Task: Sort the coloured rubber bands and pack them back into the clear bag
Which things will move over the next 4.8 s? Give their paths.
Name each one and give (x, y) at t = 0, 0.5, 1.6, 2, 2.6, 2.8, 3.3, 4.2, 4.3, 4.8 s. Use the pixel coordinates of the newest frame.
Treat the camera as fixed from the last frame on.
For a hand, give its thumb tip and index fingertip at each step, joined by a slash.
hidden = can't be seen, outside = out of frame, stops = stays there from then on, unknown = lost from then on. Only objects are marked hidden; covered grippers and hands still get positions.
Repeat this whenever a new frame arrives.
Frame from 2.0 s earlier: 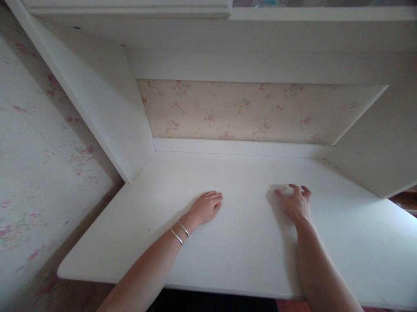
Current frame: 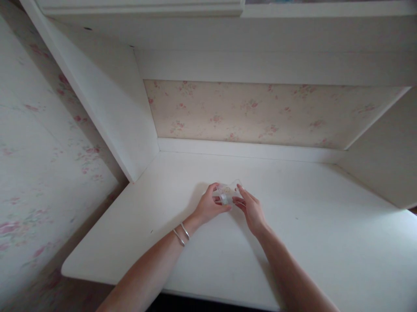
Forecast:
clear plastic bag: (231, 190) (241, 186) (233, 192) (230, 195) (227, 197) (229, 200) (229, 205) (229, 199) stops
small clear plastic tray: (223, 195) (194, 165) (224, 195) (223, 197) (224, 199) (228, 200) (229, 207) (228, 202) stops
bunch of coloured rubber bands: (225, 192) (190, 166) (184, 165) stops
left hand: (232, 207)/(222, 186) (193, 174)/(191, 158) (232, 207)/(220, 185) (231, 213)/(220, 188) (229, 206)/(219, 187) (231, 211)/(222, 189) (225, 198)/(226, 194) (224, 196)/(225, 195) (225, 197)/(226, 200) (226, 200)/(225, 207)
right hand: (242, 189)/(236, 186) (244, 189)/(237, 186) (233, 197)/(233, 186) (225, 204)/(224, 192) (235, 194)/(233, 188) (239, 191)/(232, 188) (235, 193)/(229, 195) (236, 193)/(234, 186) (236, 192)/(235, 185) (232, 195)/(232, 184)

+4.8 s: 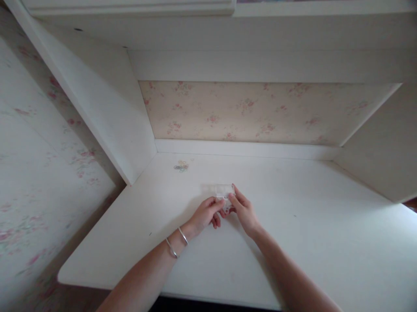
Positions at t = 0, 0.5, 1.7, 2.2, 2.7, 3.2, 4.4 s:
clear plastic bag: (225, 197) (229, 193) hidden (312, 199) stops
small clear plastic tray: (225, 201) (229, 195) hidden (313, 200) stops
left hand: (224, 200)/(223, 207) (224, 201)/(225, 206) (227, 207)/(227, 208) (224, 206)/(224, 200) (223, 217)/(230, 210) (224, 217)/(230, 211) (198, 184)/(200, 180)

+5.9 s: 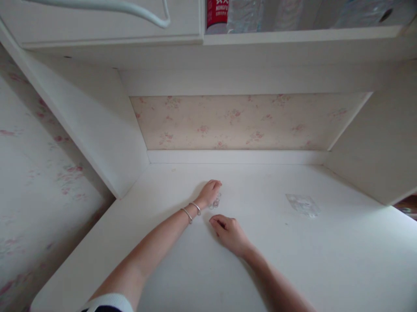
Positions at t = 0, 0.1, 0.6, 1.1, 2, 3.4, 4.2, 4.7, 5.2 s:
left hand: (218, 181)/(222, 185) (207, 175)/(209, 177) (181, 172)/(179, 171) (216, 194)/(218, 189) (220, 190)/(225, 191) (221, 198)/(220, 199) (201, 210)/(203, 214) stops
right hand: (213, 220)/(211, 228) (213, 220)/(211, 227) (212, 221)/(210, 229) (212, 222)/(209, 229) (213, 222)/(211, 230) (234, 204)/(231, 207) (223, 206)/(220, 205) (225, 205)/(222, 204) (212, 222)/(207, 221)

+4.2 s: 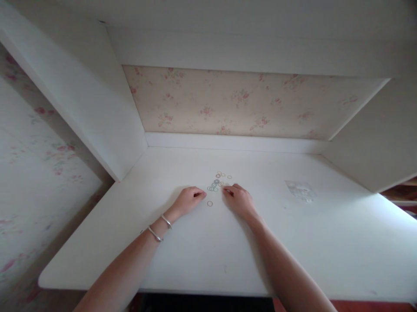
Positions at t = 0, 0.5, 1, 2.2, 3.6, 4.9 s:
pink rubber band: hidden hidden (234, 184) hidden (236, 186) (208, 202)
left hand: (205, 193)/(206, 198) (206, 195)/(207, 199) (206, 195)/(207, 199) (230, 191)/(229, 193) (210, 203)/(211, 205) (204, 193)/(205, 196)
right hand: (226, 190)/(223, 189) (229, 189)/(225, 189) (216, 205)/(210, 204) (242, 188)/(239, 188) (239, 190)/(235, 186) (212, 202)/(208, 203)

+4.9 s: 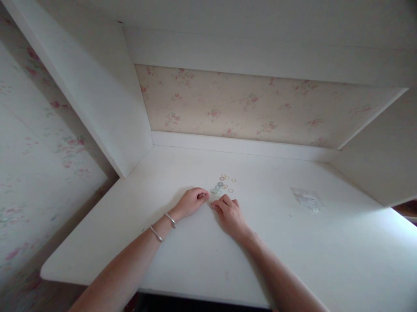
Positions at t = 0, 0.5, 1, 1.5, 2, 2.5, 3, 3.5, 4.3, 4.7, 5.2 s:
pink rubber band: (231, 191) (230, 191) (230, 197) (212, 205) stops
green rubber band: hidden hidden hidden hidden (214, 190) (215, 190) (209, 195) (206, 205) stops
green rubber band: hidden hidden hidden hidden hidden hidden (217, 191) (218, 191) (216, 195) (203, 204) (206, 204)
left hand: (209, 196)/(210, 198) (209, 197)/(210, 198) (209, 197)/(210, 198) (209, 197)/(210, 198) (209, 195)/(210, 197) (213, 191)/(214, 193) (209, 193)/(209, 196) (206, 205)/(207, 208) (203, 192)/(203, 194) (203, 192)/(203, 192) (214, 193)/(214, 195)
right hand: (216, 205)/(212, 206) (234, 198)/(231, 190) (232, 199)/(230, 201) (217, 206)/(213, 207) (227, 199)/(223, 199) (235, 197)/(231, 198) (233, 198)/(230, 199) (222, 198)/(217, 193) (219, 198)/(216, 198) (206, 206)/(204, 207) (244, 189)/(240, 190)

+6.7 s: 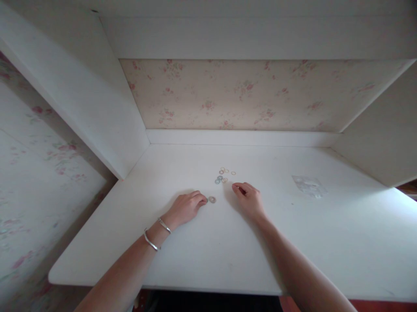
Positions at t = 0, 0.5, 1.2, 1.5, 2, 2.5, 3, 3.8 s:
blue rubber band: hidden (219, 179) (219, 179) (222, 193) (219, 199) (221, 199) (221, 199) hidden
blue rubber band: hidden (217, 182) (217, 182) (217, 182) (217, 182) (217, 182) (218, 189) (220, 199)
left hand: (205, 202)/(206, 203) (205, 200)/(206, 201) (204, 200)/(206, 202) (204, 199)/(207, 201) (203, 192)/(205, 193) (215, 186)/(217, 187) (219, 188)/(220, 191) (223, 197)/(222, 201)
right hand: (236, 186)/(232, 188) (228, 190)/(225, 190) (221, 182)/(219, 184) (225, 195)/(222, 196) (223, 201)/(219, 203) (233, 191)/(228, 193) stops

